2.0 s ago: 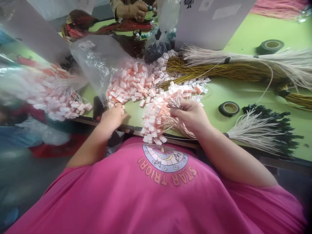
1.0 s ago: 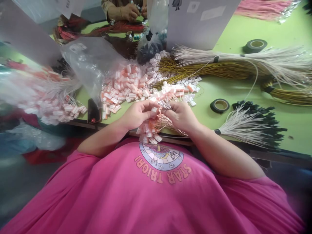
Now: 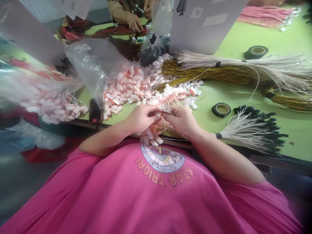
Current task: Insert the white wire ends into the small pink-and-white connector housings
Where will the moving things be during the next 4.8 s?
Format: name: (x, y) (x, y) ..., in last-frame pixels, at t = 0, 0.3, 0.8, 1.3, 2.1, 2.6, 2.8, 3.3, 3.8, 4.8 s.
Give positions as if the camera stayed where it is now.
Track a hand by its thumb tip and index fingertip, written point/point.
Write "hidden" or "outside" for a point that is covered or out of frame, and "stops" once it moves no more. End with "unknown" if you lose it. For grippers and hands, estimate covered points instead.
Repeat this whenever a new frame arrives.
left hand: (161, 117)/(162, 114) (161, 116)/(159, 117) (158, 118)/(156, 119) (123, 108)/(123, 108) (160, 120)/(160, 114) (161, 119)/(162, 115) (161, 119)/(161, 118) (160, 120)/(162, 118) (125, 110)/(127, 106) (158, 114)/(159, 108)

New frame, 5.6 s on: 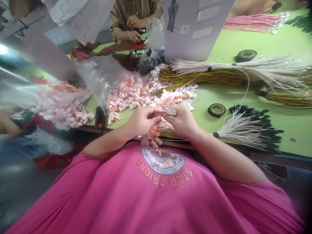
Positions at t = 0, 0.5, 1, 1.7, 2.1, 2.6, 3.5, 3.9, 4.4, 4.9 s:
small pink-and-white connector housing: hidden hidden (126, 115) (154, 115) (157, 115) (159, 116) hidden hidden hidden hidden
small pink-and-white connector housing: hidden hidden hidden hidden hidden hidden hidden (133, 108) (155, 115) (158, 117)
left hand: (161, 119)/(162, 114) (134, 114)/(137, 109) (125, 116)/(127, 115) (158, 118)/(158, 112) (160, 119)/(160, 115) (161, 119)/(162, 116) (120, 112)/(121, 111) (135, 108)/(136, 105) (159, 118)/(158, 113) (160, 120)/(162, 116)
right hand: (163, 115)/(164, 119) (164, 113)/(167, 116) (164, 117)/(166, 119) (164, 114)/(172, 118) (162, 114)/(167, 119) (164, 115)/(167, 119) (163, 115)/(165, 118) (163, 116)/(169, 120) stops

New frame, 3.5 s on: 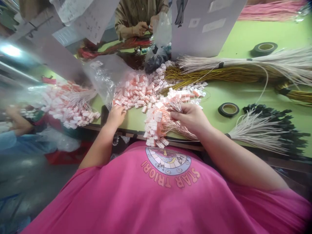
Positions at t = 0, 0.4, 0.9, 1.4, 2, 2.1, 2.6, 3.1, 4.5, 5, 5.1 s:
small pink-and-white connector housing: hidden (138, 107) (162, 115) (165, 117) hidden hidden hidden hidden hidden hidden hidden
small pink-and-white connector housing: hidden hidden hidden hidden hidden hidden hidden (131, 106) (160, 118) (164, 117) (164, 117)
left hand: (125, 111)/(126, 111) (140, 108)/(142, 104) (166, 118)/(165, 113) (167, 120)/(168, 116) (163, 121)/(167, 116) (154, 120)/(157, 112) (132, 121)/(128, 113) (133, 108)/(132, 105) (165, 121)/(164, 115) stops
right hand: (170, 115)/(172, 118) (170, 116)/(176, 120) (171, 116)/(177, 121) (169, 116)/(177, 121) (169, 117)/(172, 121) (171, 115)/(174, 118) (172, 115)/(172, 118) (173, 115)/(174, 118) (171, 118)/(179, 122) (169, 117)/(177, 122) (169, 117)/(176, 121)

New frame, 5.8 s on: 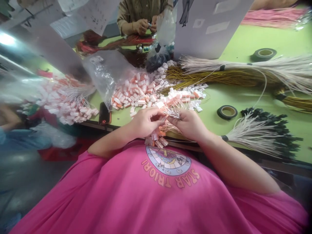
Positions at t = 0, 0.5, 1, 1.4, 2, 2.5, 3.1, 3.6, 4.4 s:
small pink-and-white connector housing: hidden hidden (154, 119) (160, 116) (164, 118) hidden hidden hidden hidden
small pink-and-white connector housing: hidden hidden hidden hidden hidden hidden (131, 107) (159, 111) (165, 112)
left hand: (165, 122)/(165, 120) (128, 111)/(134, 111) (157, 119)/(156, 113) (163, 120)/(165, 112) (166, 123)/(168, 119) (127, 104)/(127, 103) (132, 108)/(131, 107) (164, 116)/(165, 107) (166, 117)/(169, 111)
right hand: (168, 119)/(170, 122) (171, 114)/(174, 118) (174, 116)/(178, 119) (171, 117)/(177, 122) (168, 120)/(170, 123) (173, 113)/(170, 111) (173, 116)/(173, 117) (172, 114)/(177, 120) (171, 112)/(173, 119)

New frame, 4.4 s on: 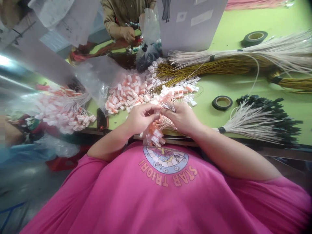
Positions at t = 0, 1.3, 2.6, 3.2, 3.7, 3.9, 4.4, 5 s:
small pink-and-white connector housing: hidden (131, 114) (152, 115) (158, 118) hidden hidden hidden hidden
small pink-and-white connector housing: hidden hidden hidden hidden hidden (132, 117) (143, 123) (154, 117)
left hand: (158, 116)/(160, 110) (134, 116)/(132, 115) (155, 118)/(154, 111) (160, 121)/(160, 117) (136, 113)/(138, 107) (132, 118)/(131, 113) (140, 122)/(143, 117) (157, 121)/(156, 113)
right hand: (162, 111)/(166, 118) (167, 113)/(170, 115) (165, 114)/(173, 120) (160, 122)/(161, 124) (163, 113)/(165, 117) (163, 117)/(164, 115) (164, 119)/(167, 121) (159, 119)/(163, 122)

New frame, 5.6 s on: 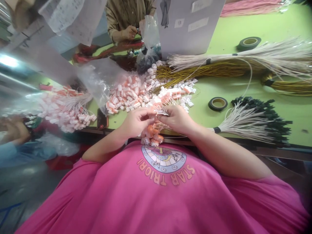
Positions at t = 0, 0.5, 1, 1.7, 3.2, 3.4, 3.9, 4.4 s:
small pink-and-white connector housing: hidden hidden hidden hidden hidden hidden (127, 109) (146, 116)
left hand: (155, 121)/(157, 117) (156, 120)/(158, 118) (124, 106)/(128, 104) (154, 116)/(156, 111) (157, 121)/(159, 117) (154, 123)/(157, 120) (130, 112)/(128, 110) (146, 117)/(147, 115)
right hand: (157, 118)/(163, 122) (158, 116)/(164, 121) (162, 113)/(162, 115) (161, 117)/(162, 118) (160, 120)/(167, 123) (157, 122)/(165, 125) (160, 116)/(161, 115) (161, 115)/(162, 117)

